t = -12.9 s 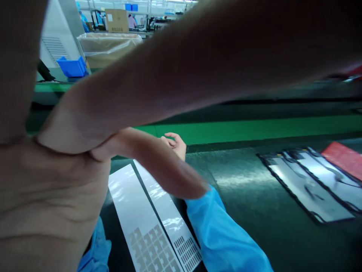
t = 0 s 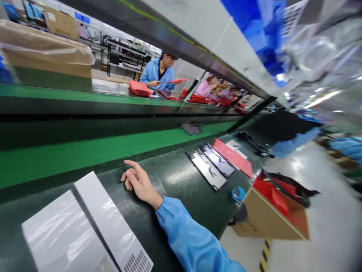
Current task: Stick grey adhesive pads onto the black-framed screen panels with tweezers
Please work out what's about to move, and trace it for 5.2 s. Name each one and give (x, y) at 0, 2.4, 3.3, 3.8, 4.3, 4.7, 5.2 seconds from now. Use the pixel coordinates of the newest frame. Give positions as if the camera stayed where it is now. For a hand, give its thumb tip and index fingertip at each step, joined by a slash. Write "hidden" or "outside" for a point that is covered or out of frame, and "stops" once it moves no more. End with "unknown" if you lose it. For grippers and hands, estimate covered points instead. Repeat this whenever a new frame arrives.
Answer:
black-framed screen panel: (191, 128) hidden hidden (163, 129) (157, 188) (145, 190) (145, 190)
black tweezers: hidden hidden hidden hidden (174, 182) (105, 208) (98, 229)
wide white sheet of grey adhesive pads: (65, 242) (65, 242) (65, 242) (71, 246) (82, 255) (81, 251) (80, 255)

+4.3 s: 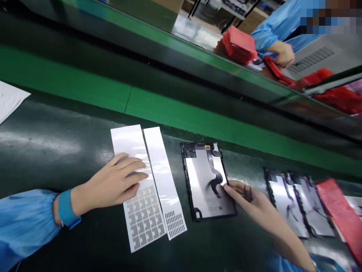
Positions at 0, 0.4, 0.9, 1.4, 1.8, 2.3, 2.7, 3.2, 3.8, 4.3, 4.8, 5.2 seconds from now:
black tweezers: (240, 190) (169, 171) (158, 183) (157, 182) (156, 183) (158, 181) (215, 150) (211, 154) (210, 154) (209, 155) (208, 153) (222, 157)
wide white sheet of grey adhesive pads: (137, 189) (140, 184) (141, 187) (138, 189) (138, 189) (139, 188) (131, 189) (129, 187) stops
grey notched adhesive pad: hidden hidden hidden hidden hidden (132, 190) (198, 158) (196, 157) (195, 156) (195, 156) (197, 154) (198, 160)
left hand: (140, 182)/(148, 177) (133, 195)/(135, 174) (135, 188)/(135, 178) (135, 189)/(134, 180) (134, 190)/(134, 181) (134, 192)/(134, 180) (166, 187)/(166, 182) (179, 174)/(184, 171) (178, 174)/(183, 172) (181, 175)/(187, 168) (195, 188)/(192, 162) (188, 207)/(187, 186)
right hand: (223, 187)/(225, 186) (172, 182)/(167, 173) (150, 186)/(147, 178) (149, 185)/(152, 179) (149, 186)/(151, 181) (154, 181)/(158, 181) (215, 148)/(222, 140) (206, 151)/(217, 143) (205, 151)/(216, 143) (204, 151)/(215, 143) (204, 151)/(214, 143) (220, 157)/(224, 148)

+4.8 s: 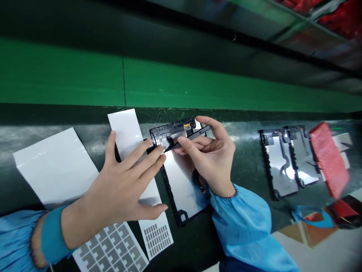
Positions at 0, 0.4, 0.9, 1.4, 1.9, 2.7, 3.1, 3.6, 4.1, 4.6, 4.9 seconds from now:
black tweezers: (187, 139) (205, 141) (192, 227) (188, 226) (211, 156) (189, 150) (189, 150) (187, 149) (185, 149) (197, 145) (260, 124)
narrow white sheet of small grey strips: (141, 185) (141, 185) (136, 185) (137, 185) (140, 195) stops
small grey adhesive strip: hidden hidden hidden (158, 242) (175, 169) (162, 162) (161, 163) (160, 163) (160, 162) hidden hidden
left hand: (169, 200)/(165, 157) (165, 222)/(162, 191) (157, 234)/(152, 220) (155, 231)/(151, 222) (163, 191)/(162, 174) (159, 178)/(154, 156) (158, 175)/(155, 176) (158, 176)/(160, 174) (159, 176)/(160, 164) (159, 176)/(160, 164) (162, 178)/(160, 161)
right hand: (179, 139)/(194, 121) (201, 145)/(208, 125) (175, 234)/(182, 223) (172, 233)/(178, 224) (207, 167)/(209, 153) (178, 156)/(183, 148) (179, 158)/(184, 148) (176, 156)/(182, 148) (175, 156)/(181, 148) (192, 147)/(193, 140) (242, 126)/(235, 128)

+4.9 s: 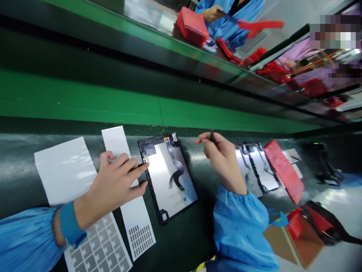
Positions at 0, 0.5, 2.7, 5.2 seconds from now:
black-framed screen panel: (168, 178) (172, 182) (208, 201) (195, 204)
black tweezers: (212, 138) (198, 154) (225, 215) (197, 232)
left hand: (146, 176)/(146, 164) (144, 175)/(146, 165) (134, 174)/(126, 169) unknown
right hand: (201, 139)/(199, 140) (187, 152)/(189, 160) (221, 205)/(210, 205) (195, 228)/(188, 199)

